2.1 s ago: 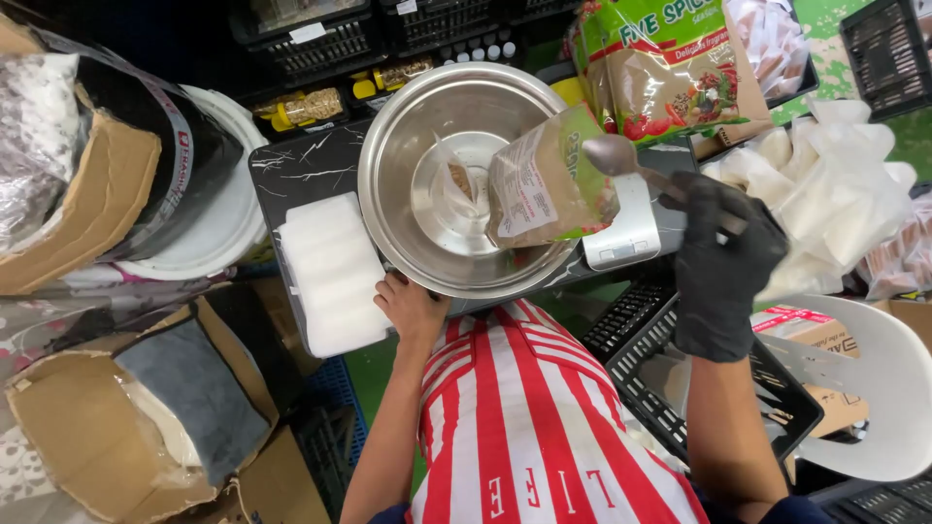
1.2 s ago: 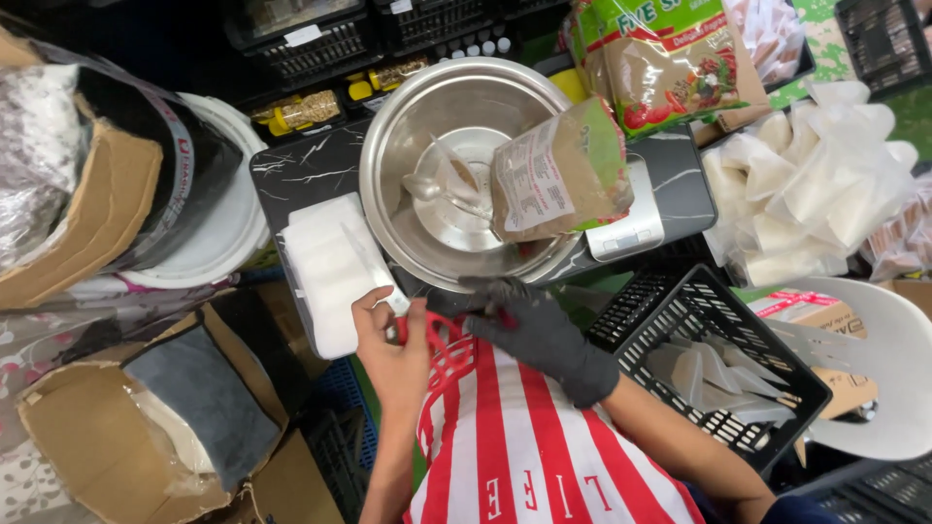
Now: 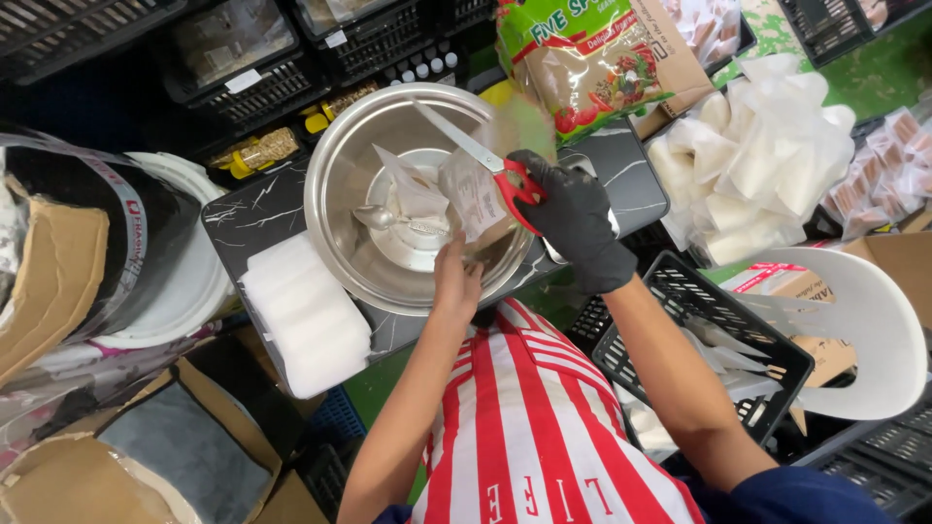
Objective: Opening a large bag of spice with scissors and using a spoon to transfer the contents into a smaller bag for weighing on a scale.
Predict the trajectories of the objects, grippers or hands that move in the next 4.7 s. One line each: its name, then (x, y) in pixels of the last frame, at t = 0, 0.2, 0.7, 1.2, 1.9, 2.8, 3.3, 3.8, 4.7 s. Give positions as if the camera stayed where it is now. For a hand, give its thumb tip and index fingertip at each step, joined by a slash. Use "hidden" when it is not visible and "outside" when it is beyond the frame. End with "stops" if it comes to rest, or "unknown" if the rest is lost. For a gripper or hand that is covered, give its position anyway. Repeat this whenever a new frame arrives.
red-handled scissors: (498, 170) (497, 158) (860, 135) (634, 227) (615, 204) (524, 210) (507, 207) (504, 190) (518, 174)
large spice bag: (492, 178) (521, 182) (557, 82) (577, 70) (584, 94) (512, 163) (490, 163) (472, 197) (472, 204)
left hand: (464, 220)/(448, 235) (466, 207)/(480, 210) (541, 194)/(535, 154) (569, 186)/(554, 135) (570, 213)/(565, 174) (506, 259)/(508, 231) (489, 254)/(490, 245) stops
right hand: (515, 202)/(513, 156) (522, 197)/(516, 140) (746, 179)/(823, 111) (620, 276)/(639, 206) (592, 248)/(603, 193) (510, 225)/(517, 217) (509, 216)/(506, 211) (505, 200)/(502, 192) (523, 185)/(519, 179)

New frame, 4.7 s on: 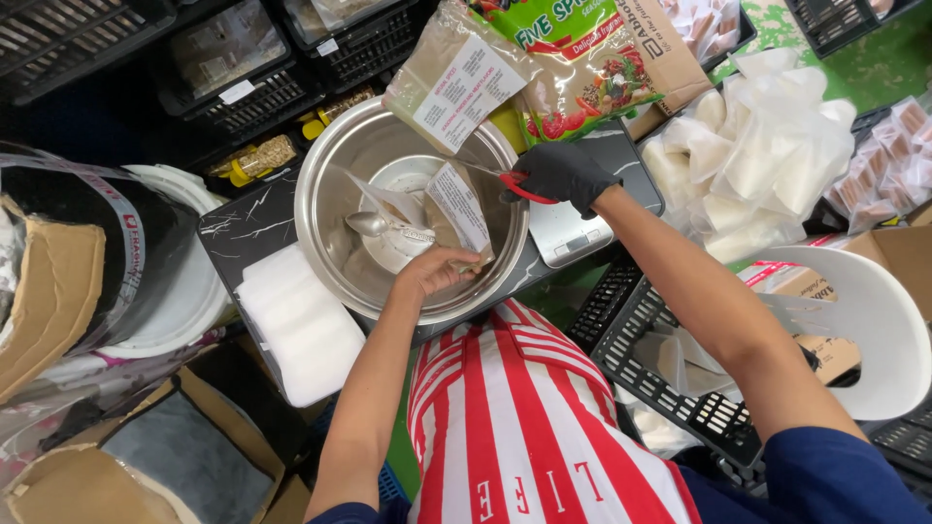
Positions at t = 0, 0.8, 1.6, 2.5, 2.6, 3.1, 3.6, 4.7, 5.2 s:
red-handled scissors: (505, 178) (513, 177) (517, 174) (515, 178) (513, 180) (508, 182) (502, 184) (526, 211) (317, 341)
empty top piece of spice bag: (454, 80) (454, 80) (454, 80) (454, 80) (454, 80) (454, 80) (454, 80) (262, 110) outside
left hand: (479, 259)/(482, 247) (442, 211)/(462, 238) (462, 221)/(452, 249) (498, 207)/(483, 184) (497, 210)/(482, 182) (492, 212)/(477, 186) (459, 160)/(451, 158) (276, 123)/(211, 75) (26, 455)/outside
right hand: (510, 189)/(507, 183) (514, 174)/(518, 173) (522, 189)/(531, 181) (519, 210)/(532, 196) (521, 200)/(531, 191) (514, 192)/(515, 186) (510, 187)/(511, 191) (511, 213)/(518, 201) (345, 355)/(334, 323)

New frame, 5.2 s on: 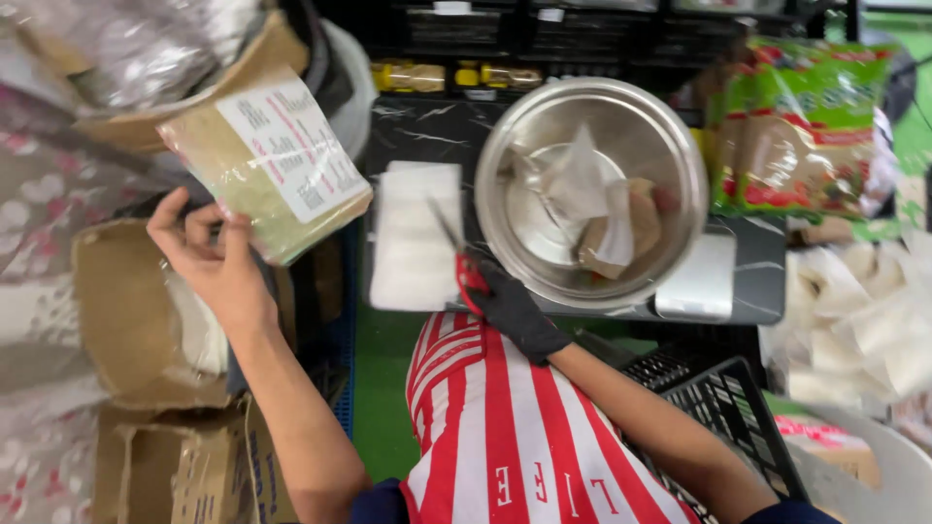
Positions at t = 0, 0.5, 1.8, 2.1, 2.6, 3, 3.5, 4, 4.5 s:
metal spoon: (536, 186) (536, 186) (550, 208) (612, 224) (808, 259) (742, 227) (705, 209) (687, 239) (681, 236)
red-handled scissors: (462, 262) (469, 249) hidden (507, 269) stops
large spice bag: (620, 229) (620, 229) (620, 229) (620, 229) (634, 220) stops
empty top piece of spice bag: (269, 163) (114, 304) (204, 296) stops
left hand: (231, 214)/(188, 201) (132, 349)/(105, 356) (512, 252)/(512, 240) (602, 281)/(608, 273) (651, 244)/(640, 225) (628, 251)/(629, 204) (622, 256)/(625, 196) (624, 254)/(621, 194) (615, 249)/(607, 192)
right hand: (467, 288)/(469, 255) (459, 280)/(479, 239) (546, 241)/(552, 231) (630, 267)/(623, 252) (786, 281)/(788, 274) (747, 255)/(735, 231) (707, 218)/(701, 209) (703, 234)/(688, 231) (701, 216)/(689, 224)

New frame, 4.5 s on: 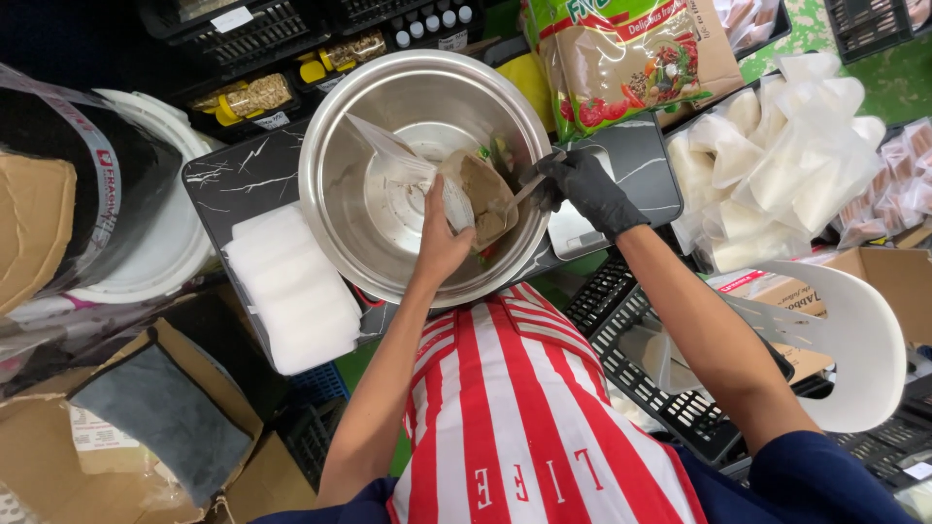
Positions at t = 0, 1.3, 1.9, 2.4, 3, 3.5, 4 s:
metal spoon: (524, 194) (529, 185) (536, 186) (524, 185) (457, 212) (450, 206) (649, 213)
small clear plastic pouch: (393, 156) (402, 157) (385, 190) (434, 188) (431, 186) (400, 197) (528, 238)
left hand: (468, 232)/(439, 175) (459, 169)/(345, 96) (425, 212)/(353, 140) (458, 227)/(404, 137) (458, 224)/(398, 138) (432, 220)/(380, 151) (567, 279)/(540, 176)
right hand: (539, 162)/(533, 173) (576, 175)/(557, 171) (598, 175)/(579, 172) (590, 165)/(566, 165) (447, 224)/(448, 219) (507, 226)/(489, 224) (718, 247)/(698, 225)

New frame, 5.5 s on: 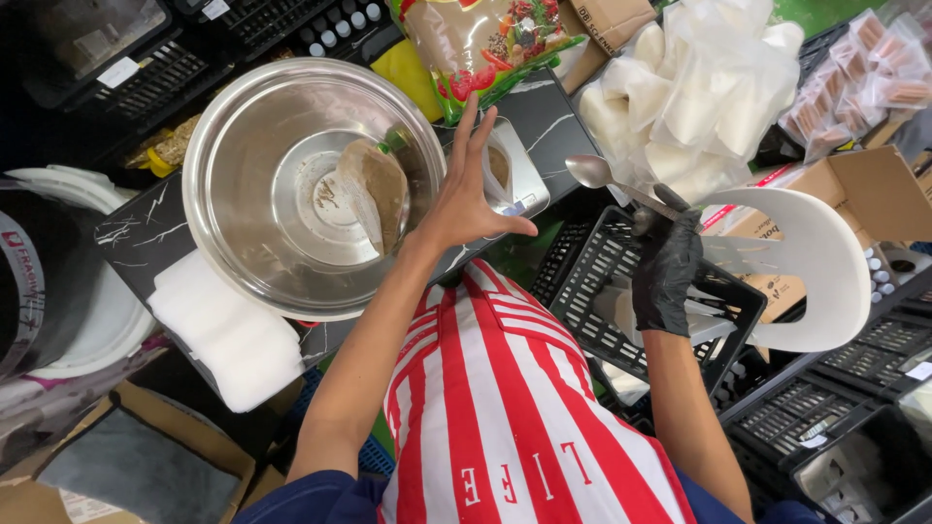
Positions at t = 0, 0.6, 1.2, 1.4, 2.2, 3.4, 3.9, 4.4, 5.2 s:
metal spoon: (629, 192) (581, 206) (388, 208) (376, 194) (380, 204) (381, 207) (394, 208) (410, 194) (388, 186)
large spice bag: (374, 194) (374, 194) (374, 194) (374, 194) (379, 199) (363, 162) (367, 175) (367, 185) (360, 195)
small clear plastic pouch: (497, 164) (395, 173) (237, 212) stops
left hand: (540, 229)/(494, 111) (461, 201)/(307, 99) (309, 223)/(168, 169) (325, 248)/(292, 243) (347, 231)/(351, 229) (309, 197)/(308, 161) (314, 196)/(308, 165) (354, 216)/(325, 204) (299, 246)/(160, 172)
right hand: (696, 212)/(661, 190) (656, 232)/(620, 207) (403, 225)/(399, 217) (397, 210)/(390, 201) (390, 204)/(389, 197) (407, 212)/(396, 205) (443, 200)/(418, 187) (464, 190)/(439, 180) (445, 173)/(421, 165)

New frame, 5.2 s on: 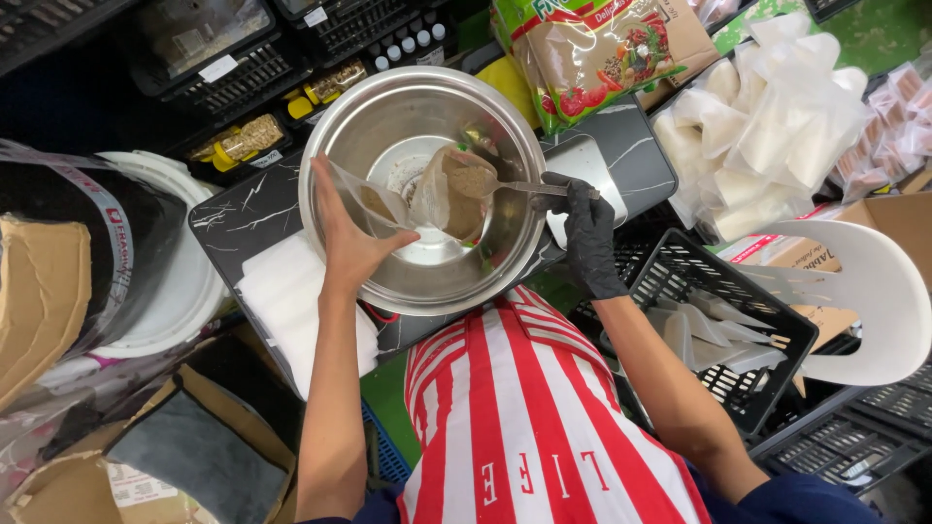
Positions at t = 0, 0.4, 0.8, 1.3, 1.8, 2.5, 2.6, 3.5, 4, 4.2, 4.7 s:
metal spoon: (514, 186) (528, 182) (500, 183) (460, 209) (705, 170) (796, 184) (791, 177) (779, 174) (691, 163) (608, 167) (477, 176)
small clear plastic pouch: (371, 202) (402, 189) (434, 183) (415, 182) (516, 163) (643, 174) (644, 170) (638, 168) (474, 151) (353, 175) (364, 200)
left hand: (419, 238)/(311, 157) (438, 219)/(376, 146) (450, 225)/(404, 136) (436, 210)/(377, 131) (562, 202)/(480, 86) (652, 233)/(645, 125) (645, 234)/(632, 126) (665, 210)/(649, 109) (533, 178)/(409, 70) (414, 184)/(283, 118) (427, 247)/(370, 255)
right hand: (575, 178)/(547, 169) (599, 178)/(567, 166) (557, 173)/(526, 168) (480, 230)/(464, 218) (789, 209)/(752, 181) (881, 214)/(862, 215) (876, 205)/(856, 203) (888, 216)/(841, 208) (788, 200)/(742, 192) (691, 192)/(655, 176) (494, 192)/(483, 184)

